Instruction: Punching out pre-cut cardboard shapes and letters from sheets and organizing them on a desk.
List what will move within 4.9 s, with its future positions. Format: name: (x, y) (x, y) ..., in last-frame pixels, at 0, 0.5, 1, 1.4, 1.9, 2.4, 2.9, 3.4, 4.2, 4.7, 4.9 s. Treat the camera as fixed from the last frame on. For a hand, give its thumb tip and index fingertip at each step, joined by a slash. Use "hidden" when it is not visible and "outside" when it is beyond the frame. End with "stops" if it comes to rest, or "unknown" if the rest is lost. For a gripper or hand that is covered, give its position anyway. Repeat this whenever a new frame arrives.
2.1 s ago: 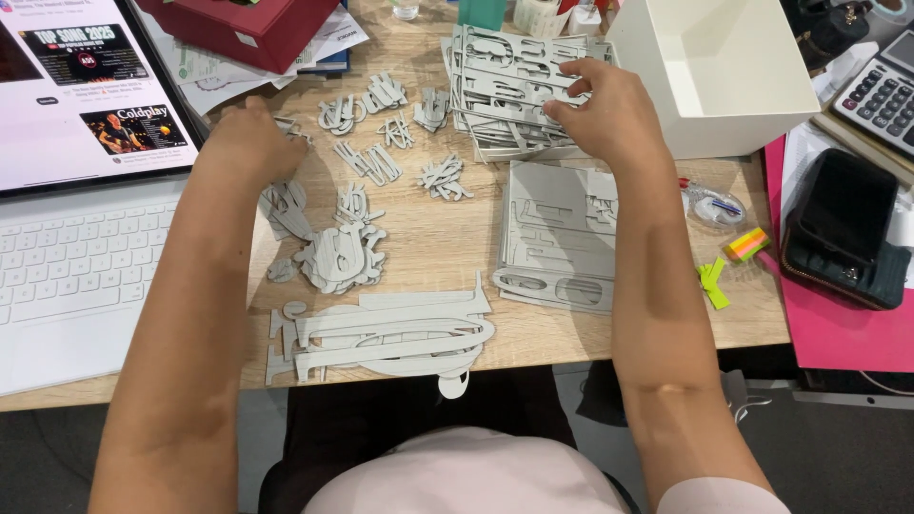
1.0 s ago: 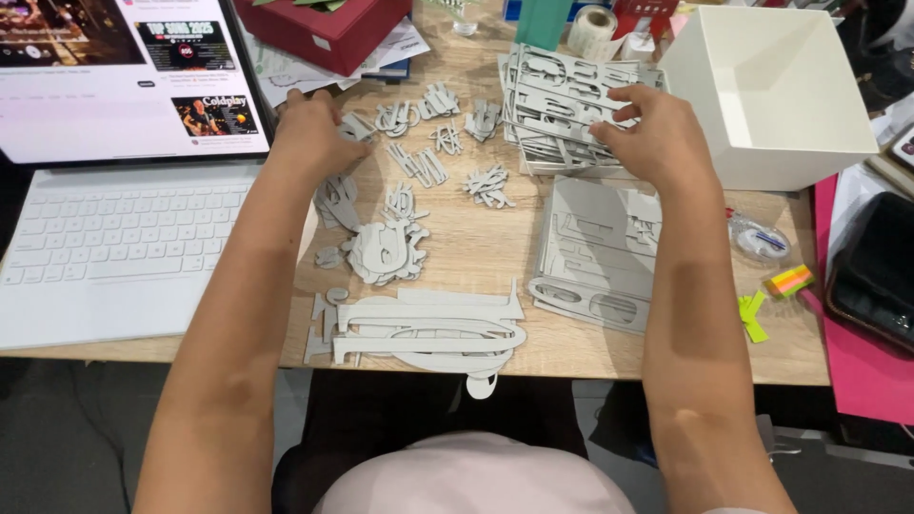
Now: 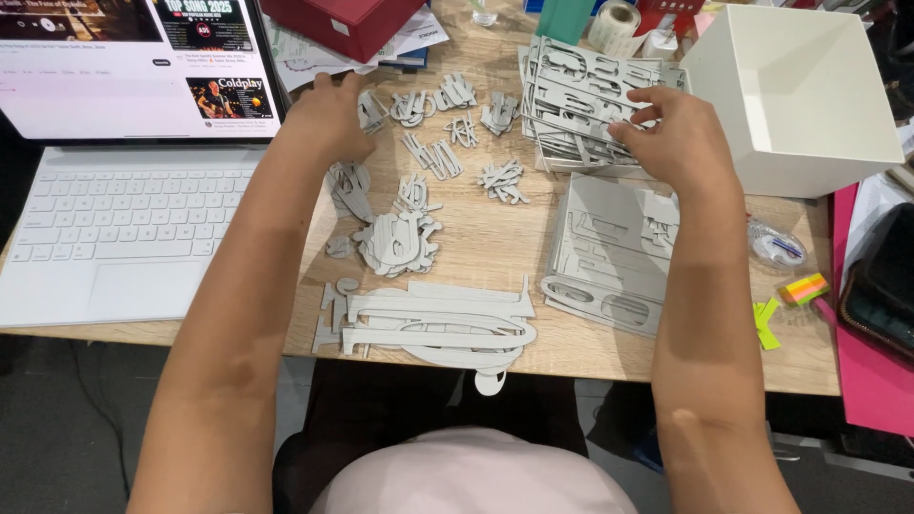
grey pre-cut cardboard letter sheet: (628, 238) (628, 238) (628, 238) (628, 238) (643, 243) (633, 239) (559, 144) (519, 163) (496, 151) (426, 102) (378, 85)
stack of square cardboard tiles: (370, 111) (370, 116) (375, 114) (362, 117) (347, 120) stops
left hand: (372, 145)/(360, 84) (339, 136)/(374, 108) (357, 140)/(376, 102) (374, 119)/(352, 81) (511, 224)/(492, 190) (486, 342)/(492, 281) (510, 124)/(538, 104) (523, 163)/(529, 138) (507, 184)/(513, 138) (469, 119)/(448, 98) (420, 79)/(403, 82)
right hand: (614, 125)/(630, 99) (615, 127)/(631, 100) (614, 127)/(629, 102) (675, 103)/(689, 80) (614, 316)/(611, 238) (682, 258)/(672, 259) (649, 86)/(648, 50) (564, 133)/(568, 116) (539, 147)/(548, 128) (492, 113)/(487, 114) (454, 95)/(453, 105)

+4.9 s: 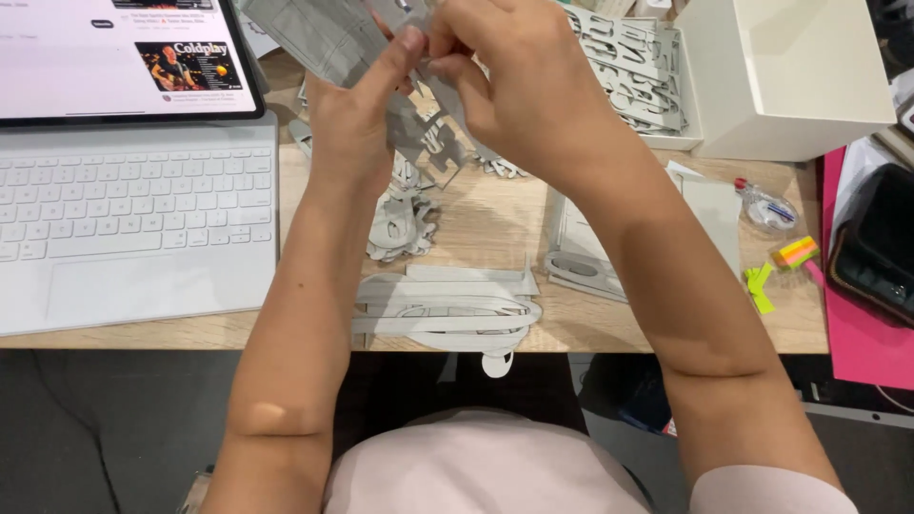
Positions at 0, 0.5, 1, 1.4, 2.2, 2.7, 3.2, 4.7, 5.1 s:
grey pre-cut cardboard letter sheet: (374, 43) (319, 22) (365, 44) (243, 35) (213, 24) (194, 16) (220, 19) (229, 19) (229, 19)
small L-shaped cardboard letter: hidden hidden (498, 64) (542, 45) (553, 44) (543, 81) (508, 97) (496, 101) (490, 102)
left hand: (421, 36)/(400, 40) outside (359, 18)/(344, 16) outside outside outside (57, 3)/outside (164, 34)/(152, 65) (164, 35)/(149, 69)
right hand: (457, 55)/(458, 66) (470, 3)/outside (521, 47)/(521, 41) (547, 45)/(541, 23) (561, 57)/(562, 48) (549, 79)/(544, 70) (523, 96)/(528, 86) (511, 100)/(520, 91) (508, 100)/(515, 92)

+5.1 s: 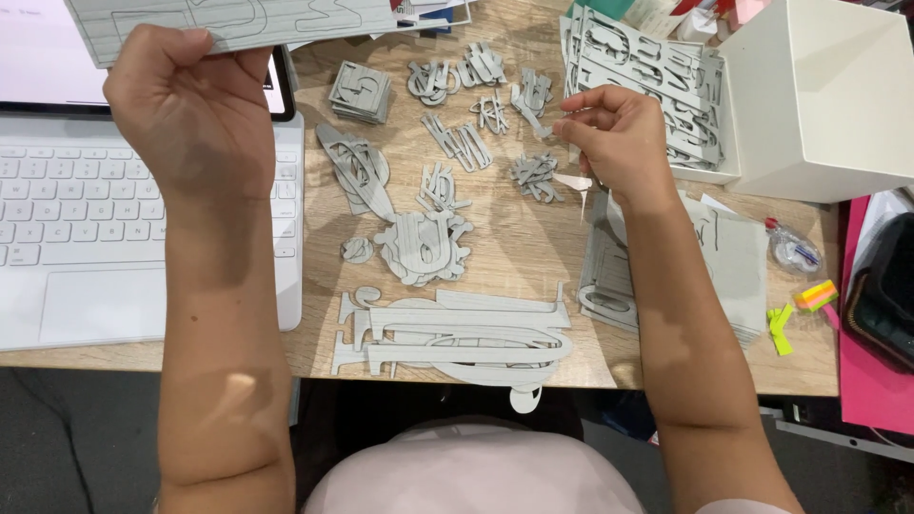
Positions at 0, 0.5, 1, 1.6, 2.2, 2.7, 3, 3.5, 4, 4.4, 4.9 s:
grey pre-cut cardboard letter sheet: (271, 19) (269, 25) (273, 29) (413, 52) (444, 70) (385, 82) (271, 73) (257, 81) (273, 83) (246, 70) (306, 83)
small L-shaped cardboard letter: (534, 123) (541, 143) (496, 159) hidden hidden hidden hidden hidden hidden hidden hidden
small M-shaped cardboard letter: hidden hidden hidden hidden hidden hidden hidden hidden hidden (362, 84) (423, 77)
left hand: (204, 38)/(187, 77) (208, 39)/(192, 49) (215, 39)/(200, 59) (360, 87)/(355, 81) (420, 99)/(379, 25) (432, 85)/(435, 47) (350, 44)/outside (353, 43)/outside (354, 49)/(360, 49) (327, 35)/(372, 18) (380, 54)/(396, 54)
right hand: (553, 123)/(562, 114) (562, 135)/(557, 129) (514, 162)/(511, 147) (564, 103)/(561, 75) (487, 127)/(509, 90) (462, 92)/(479, 56) unknown

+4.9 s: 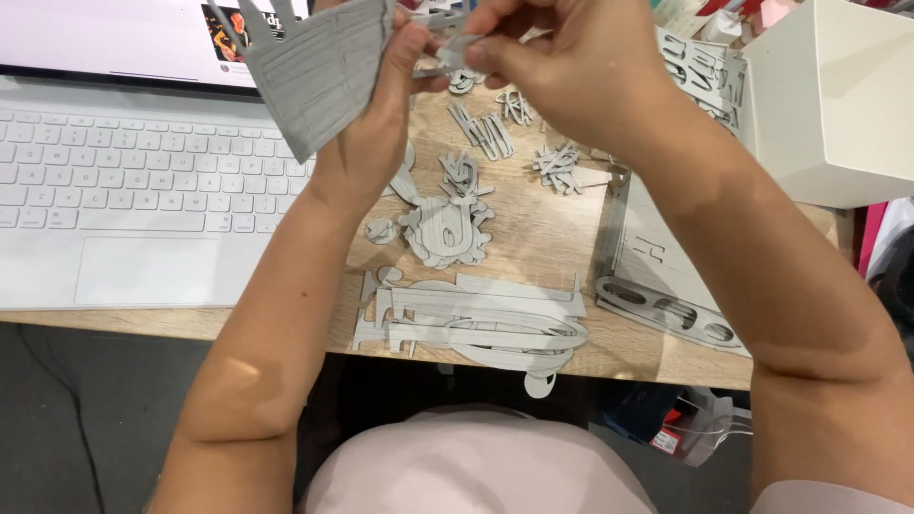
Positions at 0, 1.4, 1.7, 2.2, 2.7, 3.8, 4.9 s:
grey pre-cut cardboard letter sheet: (343, 57) (351, 4) (333, 10) (426, 7) (482, 41) (445, 81) (443, 74)
small M-shaped cardboard letter: (457, 54) (460, 171) stops
left hand: (416, 31)/(429, 34) (400, 28)/outside (382, 21)/outside (442, 68)/(436, 21) (450, 84)/(449, 54) (477, 92)/(465, 54) (474, 83)/(455, 65)
right hand: (464, 52)/(467, 42) (457, 161)/(443, 167) (482, 122)/(453, 121) (527, 48)/outside outside (515, 74)/(527, 43) (509, 69)/(515, 63)

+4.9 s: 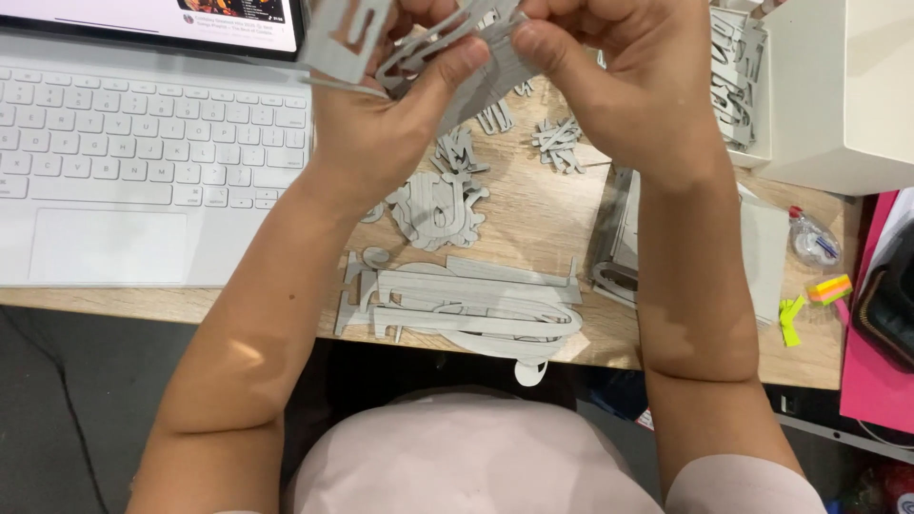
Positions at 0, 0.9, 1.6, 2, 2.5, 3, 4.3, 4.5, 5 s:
grey pre-cut cardboard letter sheet: (443, 36) (310, 6) outside outside outside outside outside outside outside
small narrow cardboard piece: hidden hidden hidden hidden hidden outside (688, 16) outside hidden
left hand: (478, 47)/(457, 25) outside outside outside (429, 7)/outside (439, 17)/outside outside outside (426, 13)/outside
right hand: (519, 33)/(525, 25) (501, 12)/(501, 18) outside (446, 26)/outside (443, 34)/outside outside (671, 24)/(687, 0) outside (449, 34)/outside

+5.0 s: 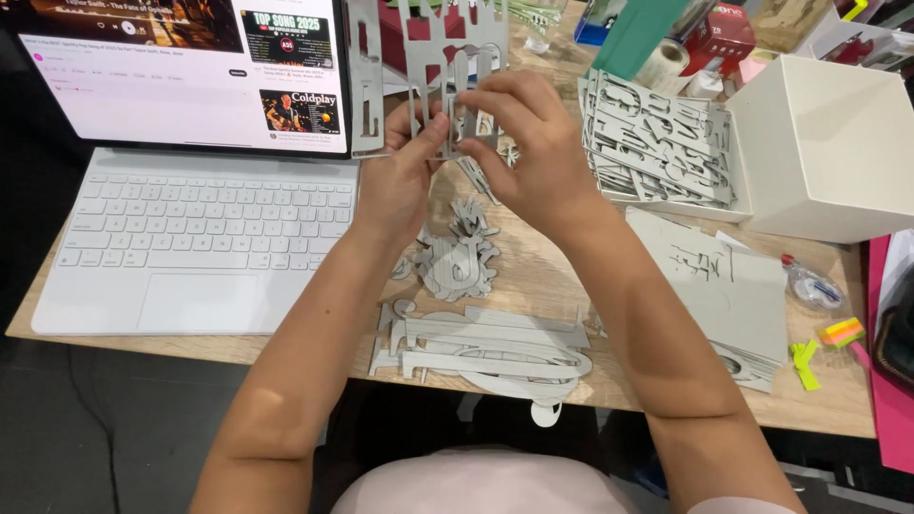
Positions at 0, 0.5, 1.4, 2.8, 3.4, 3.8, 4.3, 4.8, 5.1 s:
grey pre-cut cardboard letter sheet: (436, 60) (452, 71) (446, 68) (401, 51) (269, 53) (367, 52) (397, 51) (378, 49) (377, 59)
small rectangular cardboard frame fragment: hidden hidden hidden (478, 205) (480, 138) (459, 130) (464, 110) (456, 105) (438, 106)
left hand: (441, 120)/(439, 106) (459, 133)/(463, 115) (447, 125)/(451, 111) (388, 90)/(393, 86) (303, 68)/(308, 54) (388, 86)/(391, 83) (441, 117)/(396, 62) (424, 105)/(384, 65) (408, 98)/(377, 67)
right hand: (457, 134)/(464, 97) (471, 126)/(477, 114) (483, 150)/(492, 157) (514, 191)/(497, 201) (498, 130)/(494, 120) (478, 122)/(472, 115) (478, 95)/(474, 77) (471, 129)/(471, 99) (517, 136)/(494, 120)

